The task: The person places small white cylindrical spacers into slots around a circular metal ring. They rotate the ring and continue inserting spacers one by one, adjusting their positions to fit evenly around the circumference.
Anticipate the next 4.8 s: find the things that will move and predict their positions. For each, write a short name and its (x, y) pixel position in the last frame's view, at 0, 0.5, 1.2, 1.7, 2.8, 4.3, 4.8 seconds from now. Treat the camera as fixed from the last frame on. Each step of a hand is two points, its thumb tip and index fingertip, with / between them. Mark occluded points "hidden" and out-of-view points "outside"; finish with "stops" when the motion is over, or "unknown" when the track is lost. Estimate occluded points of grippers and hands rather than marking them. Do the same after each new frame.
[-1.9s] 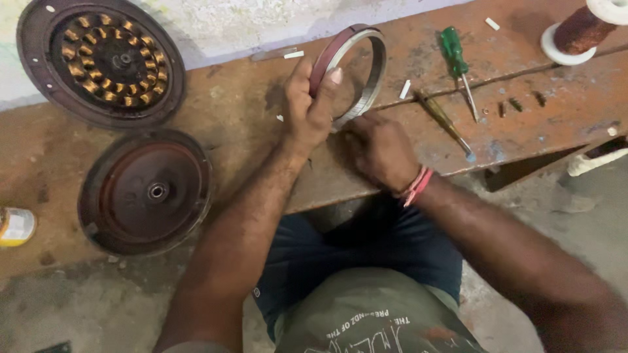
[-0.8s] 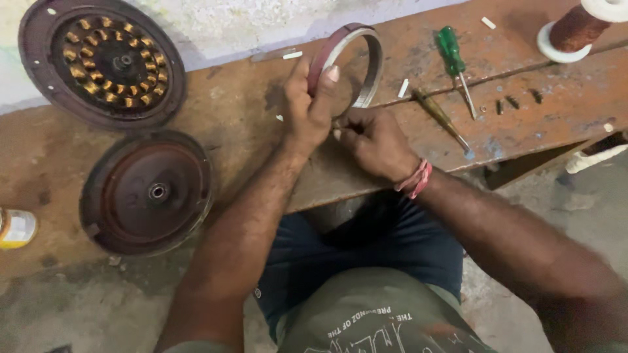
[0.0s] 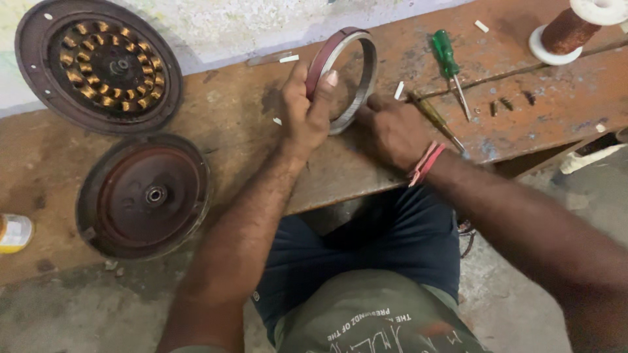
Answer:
small dark piece of sandpaper: hidden hidden (338, 128) (338, 127) (337, 132) (341, 132) (399, 108)
left hand: (331, 74)/(326, 79) (333, 74)/(328, 79) (334, 76)/(325, 85) (334, 79)/(331, 79) (330, 76)/(326, 83) (332, 79)/(329, 75) (342, 98)/(334, 66)
right hand: (362, 136)/(353, 113) (372, 129)/(355, 111) (344, 138)/(340, 137) (345, 138)/(337, 137) (345, 140)/(345, 141) (347, 138)/(343, 133) (404, 116)/(403, 106)

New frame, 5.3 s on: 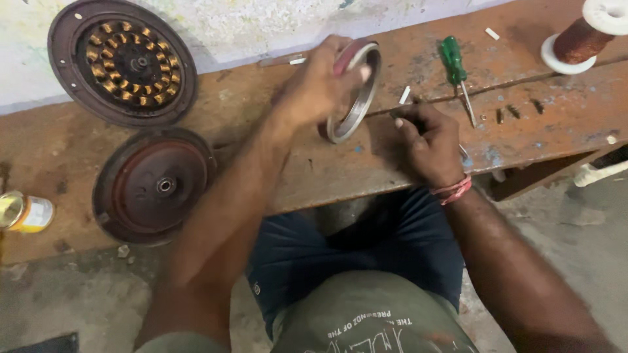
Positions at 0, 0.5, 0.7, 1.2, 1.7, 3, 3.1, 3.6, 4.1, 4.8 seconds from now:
metal ring with maroon outer band: (353, 91) (351, 82) (350, 81) (338, 83) (344, 84) stops
small dark piece of sandpaper: (396, 114) (380, 118) (365, 115) hidden hidden (339, 128) (339, 124) (342, 124) (339, 124) hidden
left hand: (367, 73)/(356, 51) (327, 67)/(329, 48) (335, 56)/(348, 42) (321, 65)/(328, 50) (330, 67)/(332, 56) (331, 70)/(335, 68) (331, 72)/(335, 70) (334, 71)/(337, 74) (331, 76)/(334, 79) (328, 70)/(332, 67)
right hand: (401, 122)/(398, 114) (391, 127)/(387, 115) (371, 121)/(366, 109) (354, 121)/(354, 113) (349, 141)/(343, 133) (342, 138)/(341, 129) (331, 132)/(331, 131) (335, 133)/(335, 134) (334, 134)/(330, 133) (361, 130)/(361, 125)

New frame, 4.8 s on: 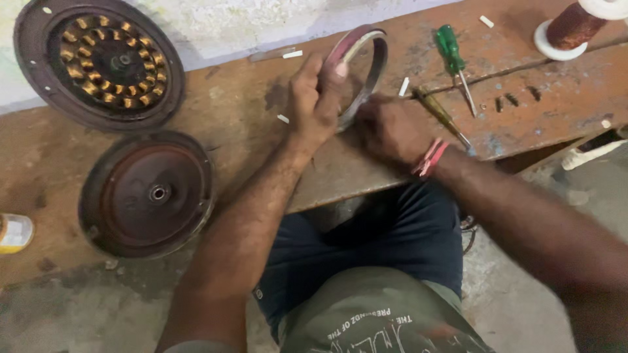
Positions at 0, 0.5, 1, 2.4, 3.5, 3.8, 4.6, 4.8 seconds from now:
small dark piece of sandpaper: hidden hidden hidden (341, 122) (396, 101) (397, 100) (397, 101) (405, 96)
left hand: (340, 67)/(342, 65) (340, 67)/(344, 67) (336, 64)/(341, 69) (333, 69)/(340, 71) (351, 92)/(335, 47) (348, 102)/(335, 59) (328, 46)/(336, 54) (320, 43)/(333, 48)
right hand: (367, 128)/(366, 123) (362, 132)/(356, 122) (361, 135)/(353, 127) (338, 132)/(332, 133) (400, 110)/(398, 103) (400, 109)/(399, 102) (398, 105)/(395, 105) (417, 98)/(405, 87)

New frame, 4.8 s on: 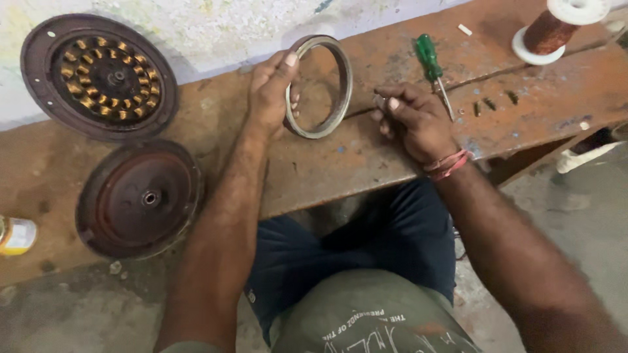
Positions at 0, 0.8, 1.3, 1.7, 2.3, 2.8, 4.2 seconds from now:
small dark piece of sandpaper: (381, 102) (347, 116) (331, 127) (319, 135) (314, 134) (310, 134) hidden
left hand: (292, 56)/(308, 59) (296, 72)/(310, 52) (297, 66)/(307, 43) (300, 67)/(308, 45) (300, 71)/(306, 44) (300, 74)/(304, 47) (297, 66)/(303, 44)
right hand: (392, 103)/(381, 94) (353, 122)/(346, 111) (343, 126)/(336, 107) (326, 144)/(315, 129) (317, 143)/(315, 135) (315, 142)/(311, 138) (341, 133)/(341, 124)

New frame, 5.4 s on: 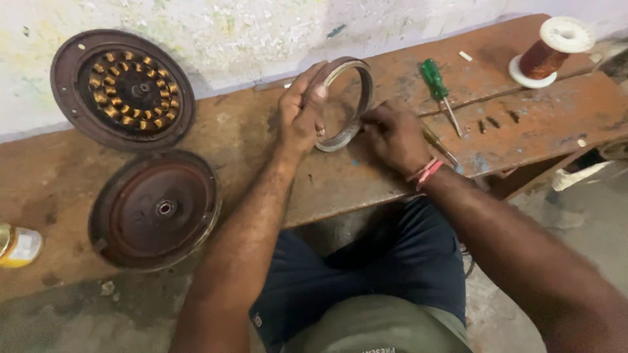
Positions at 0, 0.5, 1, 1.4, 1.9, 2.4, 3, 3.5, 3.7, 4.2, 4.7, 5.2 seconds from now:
small dark piece of sandpaper: (363, 122) hidden hidden hidden hidden hidden (380, 107) (375, 111) (357, 112) hidden hidden hidden
left hand: (324, 87)/(326, 65) (323, 85)/(323, 64) (325, 88)/(326, 66) (323, 88)/(323, 65) (323, 89)/(324, 64) (324, 88)/(326, 66) (327, 90)/(340, 98) (333, 78)/(338, 74) (340, 81)/(344, 80) stops
right hand: (370, 129)/(365, 120) (349, 148)/(343, 137) (354, 149)/(344, 133) (357, 147)/(341, 132) (353, 149)/(344, 140) (353, 148)/(340, 134) (390, 111)/(388, 97) (372, 117)/(375, 100) (361, 115)/(364, 110) (356, 122)/(362, 122) (352, 104)/(360, 108) (360, 117)/(365, 119)

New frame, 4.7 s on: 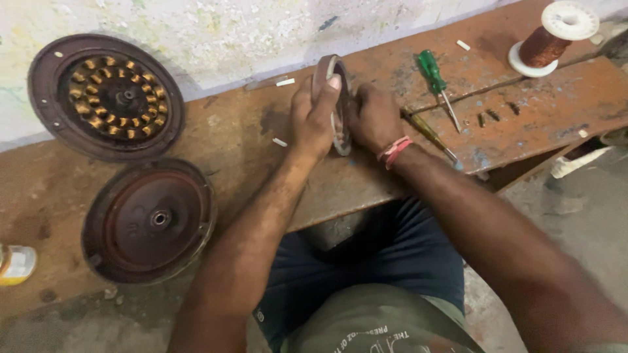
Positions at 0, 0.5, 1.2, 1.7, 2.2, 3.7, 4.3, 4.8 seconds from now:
metal ring with maroon outer band: (333, 105) (330, 104) (332, 104) (331, 104) (332, 105) (314, 131) (338, 136) (338, 136)
small dark piece of sandpaper: hidden hidden hidden (348, 88) (349, 88) (382, 111) (376, 127) (374, 117)
left hand: (334, 78)/(339, 83) (331, 80)/(335, 79) (337, 78)/(338, 82) (331, 76)/(334, 79) (331, 78)/(334, 68) (289, 124)/(268, 116) (338, 117)/(324, 108) (361, 120)/(360, 124)
right hand: (348, 100)/(356, 103) (356, 113)/(362, 115) (349, 92)/(358, 97) (346, 88)/(356, 90) (346, 87)/(358, 89) (384, 109)/(387, 119) (389, 111)/(390, 111) (385, 112)/(387, 112)

